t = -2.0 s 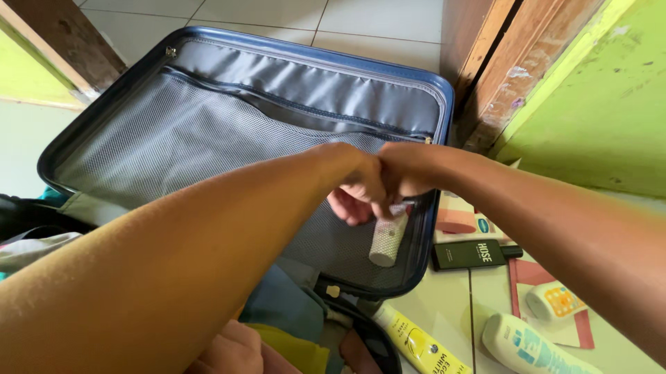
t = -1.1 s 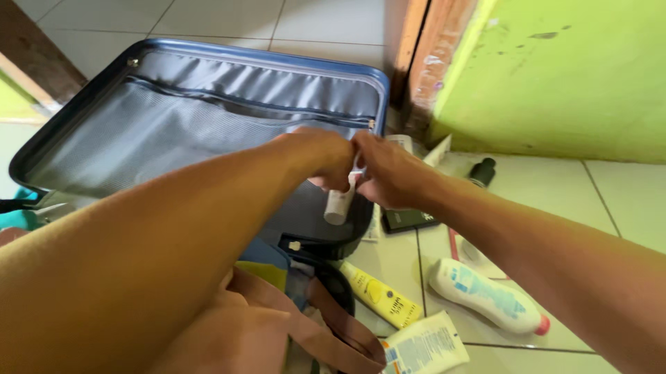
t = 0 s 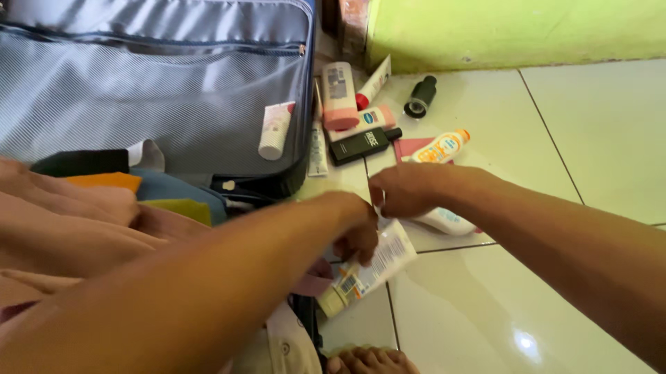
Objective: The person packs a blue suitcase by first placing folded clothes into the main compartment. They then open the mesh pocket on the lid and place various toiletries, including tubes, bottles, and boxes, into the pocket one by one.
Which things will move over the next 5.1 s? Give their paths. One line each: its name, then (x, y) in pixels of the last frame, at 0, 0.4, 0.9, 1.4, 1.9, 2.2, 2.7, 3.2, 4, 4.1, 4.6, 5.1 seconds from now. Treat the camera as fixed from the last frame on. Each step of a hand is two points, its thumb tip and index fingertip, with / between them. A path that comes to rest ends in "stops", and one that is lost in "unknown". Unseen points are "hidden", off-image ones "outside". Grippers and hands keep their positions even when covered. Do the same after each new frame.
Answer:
white Nivea lotion tube: (371, 267) (351, 228) (355, 107) outside outside outside (176, 5) (186, 111) (227, 115) (228, 114) (225, 105) (225, 105)
left hand: (365, 266)/(354, 260) (382, 206)/(373, 210) (363, 91)/(365, 83) outside/(232, 4) (196, 16)/(182, 3) (202, 22)/(187, 17) (173, 17)/(171, 61) (150, 67)/(152, 88) (195, 75)/(208, 91) (195, 74)/(207, 92) (210, 84)/(204, 97) (192, 37)/outside
right hand: (389, 215)/(382, 206) (369, 154)/(401, 156) (350, 41)/(356, 71) outside outside outside outside (162, 53)/(166, 68) (198, 54)/(217, 69) (203, 56)/(218, 69) (199, 51)/(219, 62) (186, 7)/(195, 3)

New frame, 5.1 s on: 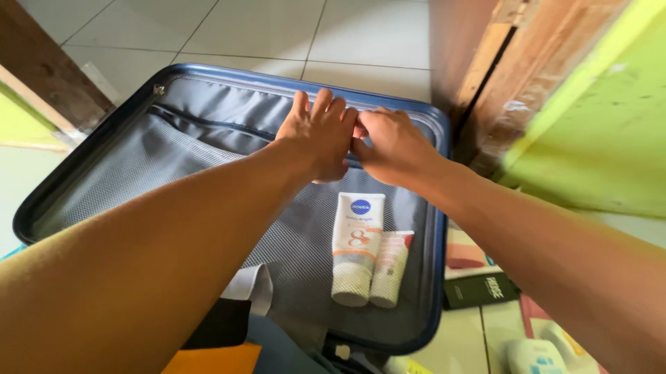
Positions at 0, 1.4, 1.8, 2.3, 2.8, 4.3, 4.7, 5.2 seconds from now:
small orange and purple stick: hidden hidden hidden hidden hidden (224, 76) (268, 106) (249, 187)

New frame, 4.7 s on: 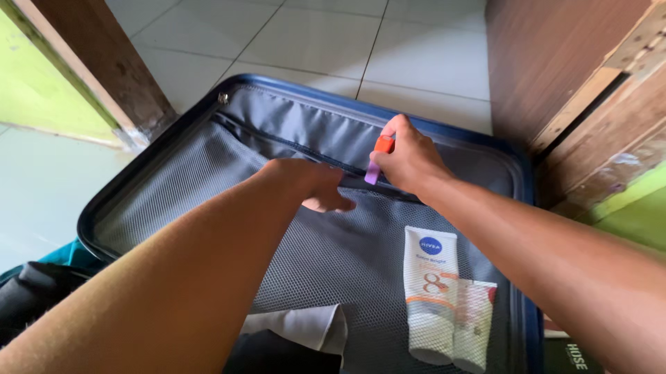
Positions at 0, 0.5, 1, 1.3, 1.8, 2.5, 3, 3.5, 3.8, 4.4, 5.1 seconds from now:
small orange and purple stick: (379, 159) (342, 235) (391, 282) (411, 272) (405, 282) stops
left hand: (355, 211)/(336, 190) (335, 230)/(331, 223) (341, 264)/(335, 213) (369, 259)/(353, 195) (380, 262)/(359, 213) (380, 268)/(360, 224) (408, 339)/(377, 254) unknown
right hand: (373, 155)/(388, 136) (346, 210)/(340, 212) (340, 194)/(372, 250) (356, 199)/(395, 248) (378, 215)/(388, 229) (385, 200)/(400, 204) (413, 236)/(422, 226) unknown

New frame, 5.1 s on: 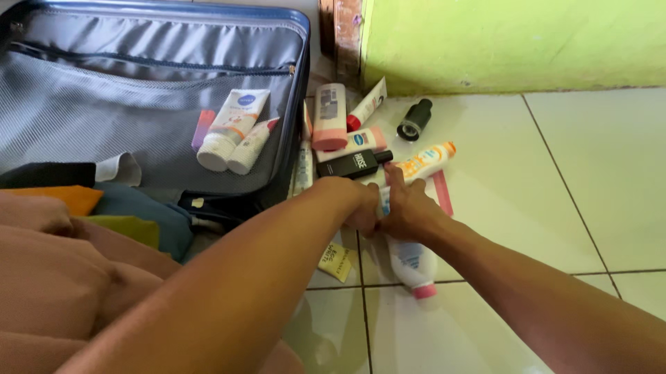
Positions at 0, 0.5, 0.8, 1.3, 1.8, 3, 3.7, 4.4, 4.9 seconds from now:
white bottle with pink cap: (409, 247) (412, 205) (360, 129) outside hidden outside (147, 105) (189, 137) (176, 132)
left hand: (371, 240)/(364, 193) (353, 223)/(364, 154) (295, 157)/(299, 57) outside outside (95, 87)/(101, 88) (85, 76)/(105, 80) (139, 96)/(128, 51) (116, 82)/(141, 90)
right hand: (368, 230)/(389, 160) (364, 212)/(386, 170) (293, 119)/(313, 96) unknown

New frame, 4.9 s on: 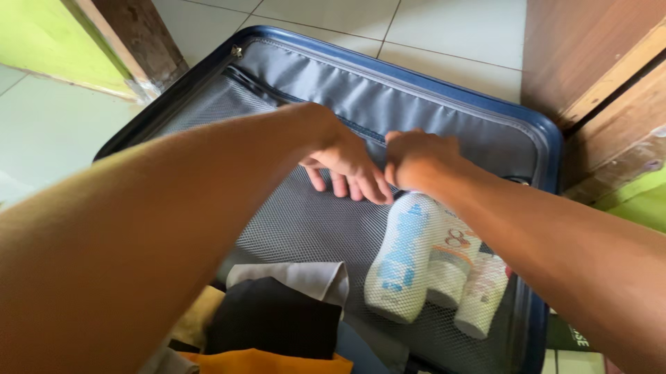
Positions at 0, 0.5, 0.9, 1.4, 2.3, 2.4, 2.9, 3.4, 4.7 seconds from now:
white bottle with pink cap: (403, 255) (394, 243) stops
left hand: (384, 200)/(387, 199) (364, 197)/(374, 170) (381, 260)/(427, 152) unknown
right hand: (393, 170)/(396, 158) (374, 165)/(388, 162) (431, 191)/(441, 138) outside outside outside outside outside unknown

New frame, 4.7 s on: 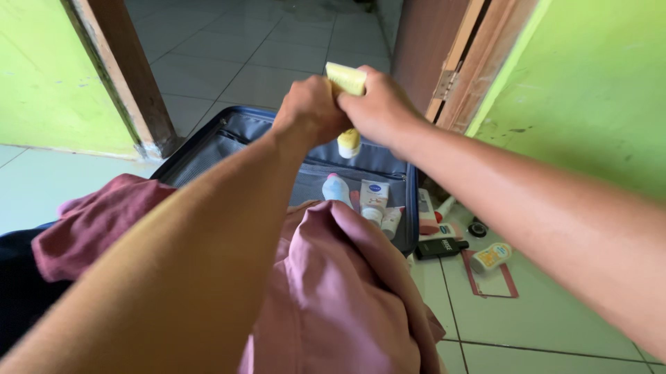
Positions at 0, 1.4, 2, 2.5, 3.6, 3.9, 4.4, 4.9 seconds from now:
yellow tube: (348, 108) (315, 125) (310, 195) (315, 206) stops
left hand: (358, 116)/(339, 107) (314, 166)/(303, 168) (306, 163)/(298, 166) (314, 186)/(302, 187) (304, 169)/(310, 141) (333, 149)/(327, 148) (394, 167)/(407, 125) (438, 215)/(432, 192)
right hand: (339, 94)/(340, 87) (319, 119)/(318, 119) (304, 166)/(303, 174) (309, 168)/(308, 180) (317, 140)/(324, 142) (347, 133)/(348, 128) (404, 134)/(404, 121) (432, 208)/(422, 188)

